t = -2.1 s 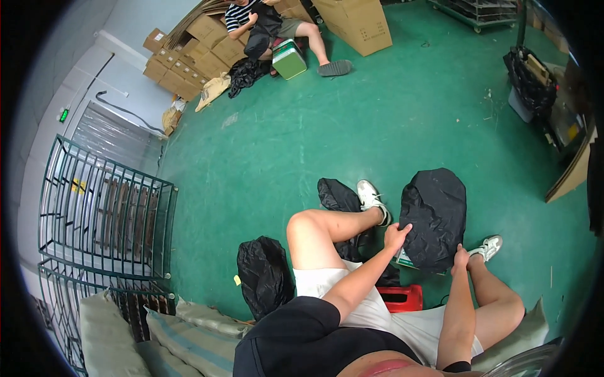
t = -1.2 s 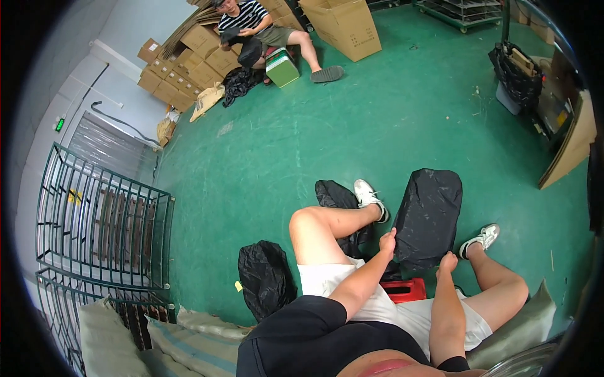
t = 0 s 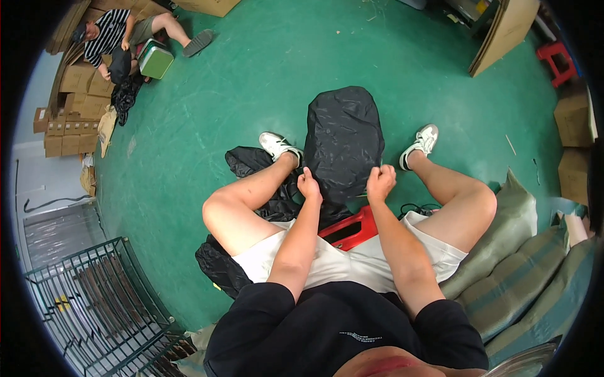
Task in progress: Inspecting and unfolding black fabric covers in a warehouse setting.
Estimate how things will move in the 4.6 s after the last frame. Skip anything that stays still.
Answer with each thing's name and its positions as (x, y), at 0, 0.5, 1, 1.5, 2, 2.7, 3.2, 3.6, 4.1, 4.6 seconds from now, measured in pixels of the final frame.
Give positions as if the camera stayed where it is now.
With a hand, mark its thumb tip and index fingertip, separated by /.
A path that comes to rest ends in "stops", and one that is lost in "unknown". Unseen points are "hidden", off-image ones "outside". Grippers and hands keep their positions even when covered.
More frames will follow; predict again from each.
black fabric cover: (343, 141) (335, 94) (333, 68) (344, 134) (345, 139) (346, 148) (345, 141) (345, 141) (346, 146) (348, 147)
left hand: (305, 166)/(311, 176) (283, 88)/(287, 91) (280, 66)/(285, 70) (314, 169)/(316, 175) (314, 149)/(302, 148) (333, 105)/(331, 109) (334, 87)/(337, 93) (328, 86)/(334, 92) (321, 99)/(324, 103) (312, 99)/(313, 106)
right hand: (377, 168)/(378, 173) (382, 71)/(375, 73) (386, 53)/(372, 54) (385, 156)/(386, 159) (384, 167)/(386, 173) (385, 178)/(388, 181) (385, 179)/(389, 181) (385, 180)/(389, 183) (386, 180)/(389, 183) (395, 178)/(393, 182)

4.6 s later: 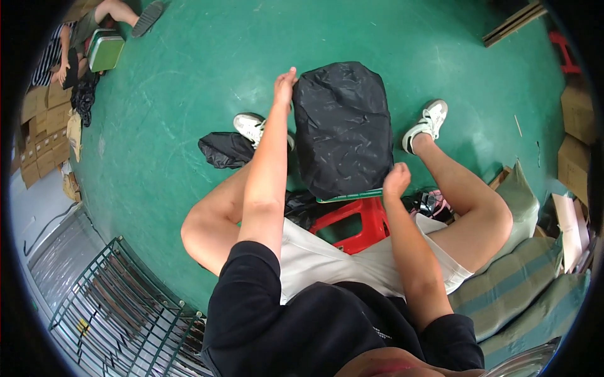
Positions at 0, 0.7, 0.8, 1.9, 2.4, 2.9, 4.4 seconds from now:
black fabric cover: (343, 129) (339, 128) (337, 129) (339, 120) (340, 126) (345, 128) (300, 157)
left hand: (295, 69)/(296, 76) (287, 86)/(297, 96) (287, 87)/(296, 96) (306, 153)/(306, 157) (332, 174)/(325, 171) (335, 180)/(329, 186) (278, 222)/(274, 222)
right hand: (398, 165)/(395, 168) (382, 89)/(380, 94) (384, 89)/(383, 95) (384, 141)/(385, 145) (371, 165)/(376, 160) (380, 169)/(385, 173) (480, 138)/(479, 134)

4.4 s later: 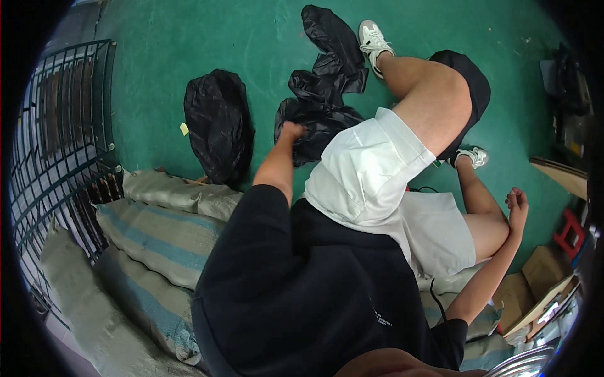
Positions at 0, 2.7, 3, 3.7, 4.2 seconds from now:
black fabric cover: (316, 129) (466, 131) stops
right hand: (512, 195)/(511, 194) (475, 122)/(474, 104) stops

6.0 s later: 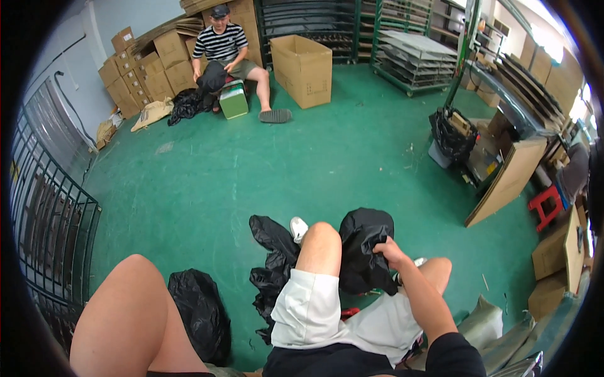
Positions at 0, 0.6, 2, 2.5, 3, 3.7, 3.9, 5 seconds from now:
black fabric cover: (370, 256) (377, 251) (377, 224) (372, 232) (373, 240) (370, 226) (362, 230) (372, 221)
right hand: (375, 249)/(371, 238) (383, 242)/(379, 234) (434, 235)/(412, 208) (386, 232)/(385, 218) (390, 230)/(392, 218) (399, 223)/(408, 227) (390, 237)/(400, 231) (398, 230)/(407, 229)

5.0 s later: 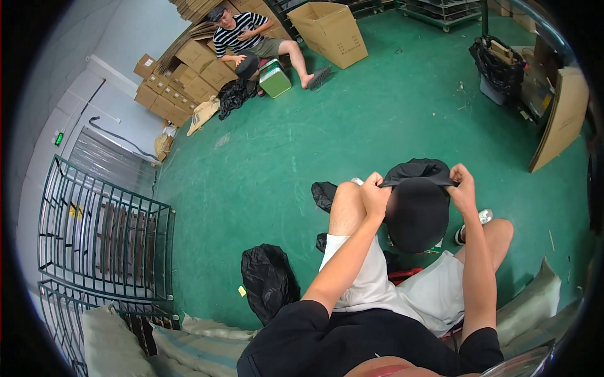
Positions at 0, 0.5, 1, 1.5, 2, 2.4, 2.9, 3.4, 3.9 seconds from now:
black fabric cover: (416, 175) (413, 184) (423, 182) (412, 177) (402, 202) (413, 213) (417, 213) (434, 193) (433, 205)
left hand: (386, 180)/(375, 188) (391, 182)/(381, 187) (411, 197)/(397, 194) (389, 182)/(389, 190) (405, 184)/(408, 181) (401, 198)/(414, 188) (389, 175)/(397, 161) (412, 198)/(420, 203) (415, 195)/(416, 187)
right hand: (446, 183)/(455, 180) (433, 204)/(445, 199) (443, 184)/(456, 185) (437, 194)/(444, 191) (403, 214)/(413, 213) (450, 164)/(440, 165) (457, 186)/(441, 165) (461, 171)/(450, 158) (456, 179)/(443, 168)

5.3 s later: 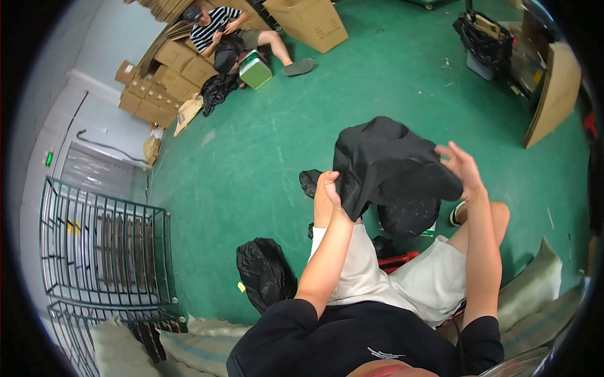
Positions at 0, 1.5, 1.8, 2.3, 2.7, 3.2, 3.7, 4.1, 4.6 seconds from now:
black fabric cover: (389, 165) (422, 159) (415, 138) (406, 118) (409, 179) (406, 183) (416, 187) (414, 186) (415, 181)
left hand: (332, 174)/(355, 152) (401, 169)/(404, 158) (383, 117)/(385, 119) (376, 108)/(381, 111) (378, 178)/(380, 187) (381, 194)/(380, 207) (387, 213)/(383, 221) (381, 220)/(374, 223) (289, 193)/(292, 192)
right hand: (449, 145)/(430, 149) (449, 149)/(457, 122) (448, 110)/(452, 99) (439, 113)/(446, 109) (439, 189)/(447, 192) (435, 205)/(441, 210) (430, 215)/(437, 220) (433, 216)/(447, 222) (472, 151)/(471, 149)

